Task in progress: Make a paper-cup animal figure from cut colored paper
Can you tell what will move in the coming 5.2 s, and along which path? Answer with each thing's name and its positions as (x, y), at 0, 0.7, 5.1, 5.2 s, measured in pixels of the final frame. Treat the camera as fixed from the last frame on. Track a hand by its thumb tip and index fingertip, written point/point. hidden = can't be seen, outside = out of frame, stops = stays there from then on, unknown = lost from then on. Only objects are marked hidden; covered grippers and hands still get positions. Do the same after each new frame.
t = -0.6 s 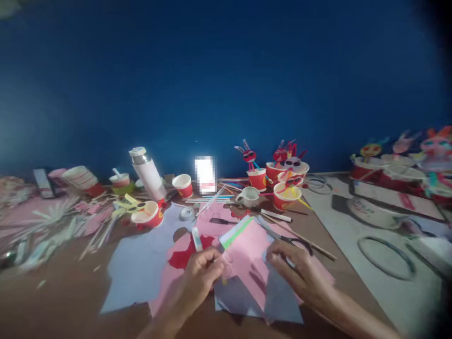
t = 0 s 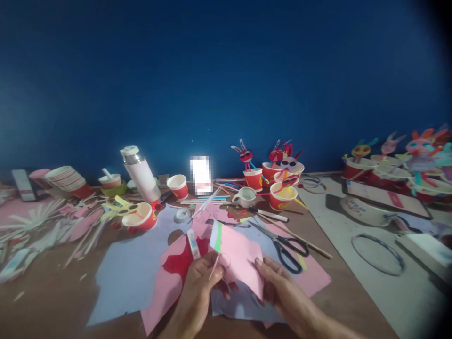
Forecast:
pink paper sheet with green stripe: (239, 256) (234, 238) (239, 253) (239, 255)
black-handled scissors: (281, 244) (275, 240) (252, 313) (252, 315)
left hand: (226, 263)/(227, 266) (227, 257)/(226, 256) (241, 276)/(237, 270) (240, 278)/(237, 271)
right hand: (253, 257)/(249, 269) (283, 249)/(279, 239) outside/(252, 320) outside/(251, 324)

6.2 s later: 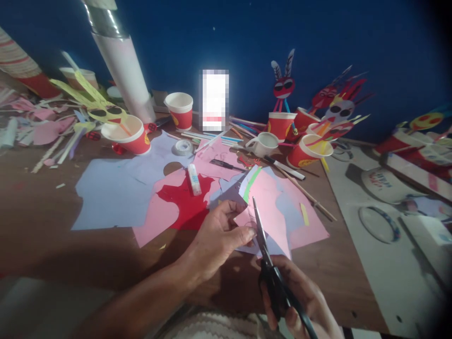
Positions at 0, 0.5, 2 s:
pink paper sheet with green stripe: (263, 205) (262, 207) (254, 189)
black-handled scissors: (268, 266) (268, 269) (265, 244)
left hand: (261, 230)/(250, 214) (261, 233)/(250, 216) (252, 194)/(251, 202)
right hand: (291, 313)/(257, 268) (286, 319)/(258, 268) (291, 307)/(251, 240)

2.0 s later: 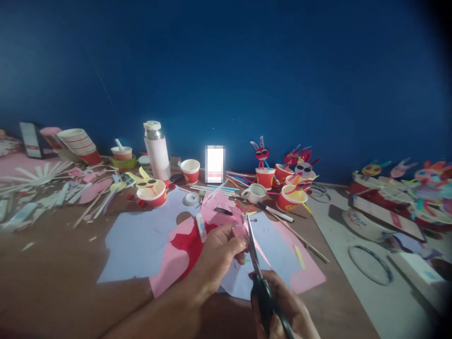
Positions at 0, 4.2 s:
black-handled scissors: (258, 278) (266, 259)
left hand: (246, 239)/(247, 246) (252, 239)/(260, 245)
right hand: (274, 317)/(250, 278) (282, 292)/(261, 276)

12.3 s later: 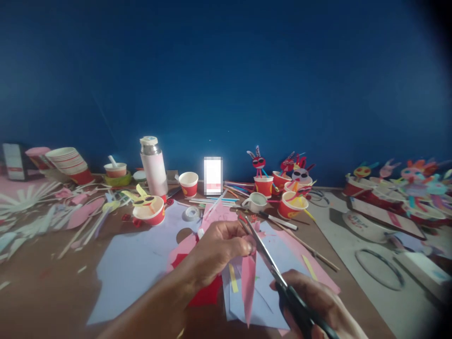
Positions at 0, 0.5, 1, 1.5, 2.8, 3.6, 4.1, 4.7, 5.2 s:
pink paper sheet with green stripe: (248, 278) (245, 277) (231, 273) (219, 268) (215, 241) stops
black-handled scissors: (282, 284) (284, 288) (284, 288) (307, 253) (267, 207) (241, 228) stops
small pink paper cutout: hidden hidden hidden (251, 247) (252, 223) (226, 210) (230, 214) stops
left hand: (254, 249)/(250, 249) (252, 251)/(254, 250) (253, 250)/(258, 248) (253, 253)/(250, 255) (256, 224)/(252, 228) (226, 210)/(224, 211) (230, 213)/(228, 213) stops
right hand: (319, 333)/(273, 297) (310, 332)/(276, 297) (308, 331)/(275, 296) (332, 290)/(287, 262) (254, 222)/(259, 210) (243, 241)/(237, 235) stops

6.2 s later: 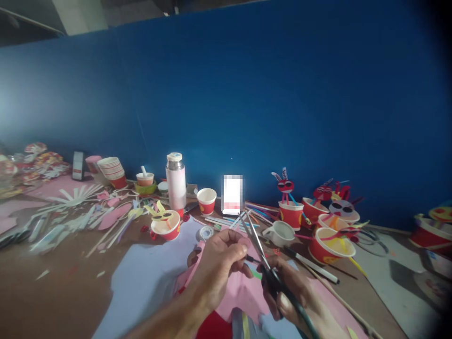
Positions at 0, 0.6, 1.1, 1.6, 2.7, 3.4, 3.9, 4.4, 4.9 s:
black-handled scissors: (268, 270) (263, 272) (262, 271) (263, 271) (268, 276) (271, 276) (270, 278) stops
left hand: (249, 248)/(245, 246) (250, 247)/(248, 250) (251, 251)/(249, 253) (252, 251)/(249, 252) (252, 250)/(248, 251) (254, 249)/(250, 255) (253, 250)/(249, 254) (251, 253)/(248, 257) (250, 257)/(249, 259)
right hand: (274, 292)/(261, 276) (271, 301)/(258, 281) (270, 302)/(259, 282) (271, 297)/(258, 280) (270, 302)/(263, 280) (268, 300)/(262, 278) (271, 305)/(265, 285) (271, 308)/(267, 285) (279, 315)/(268, 281)

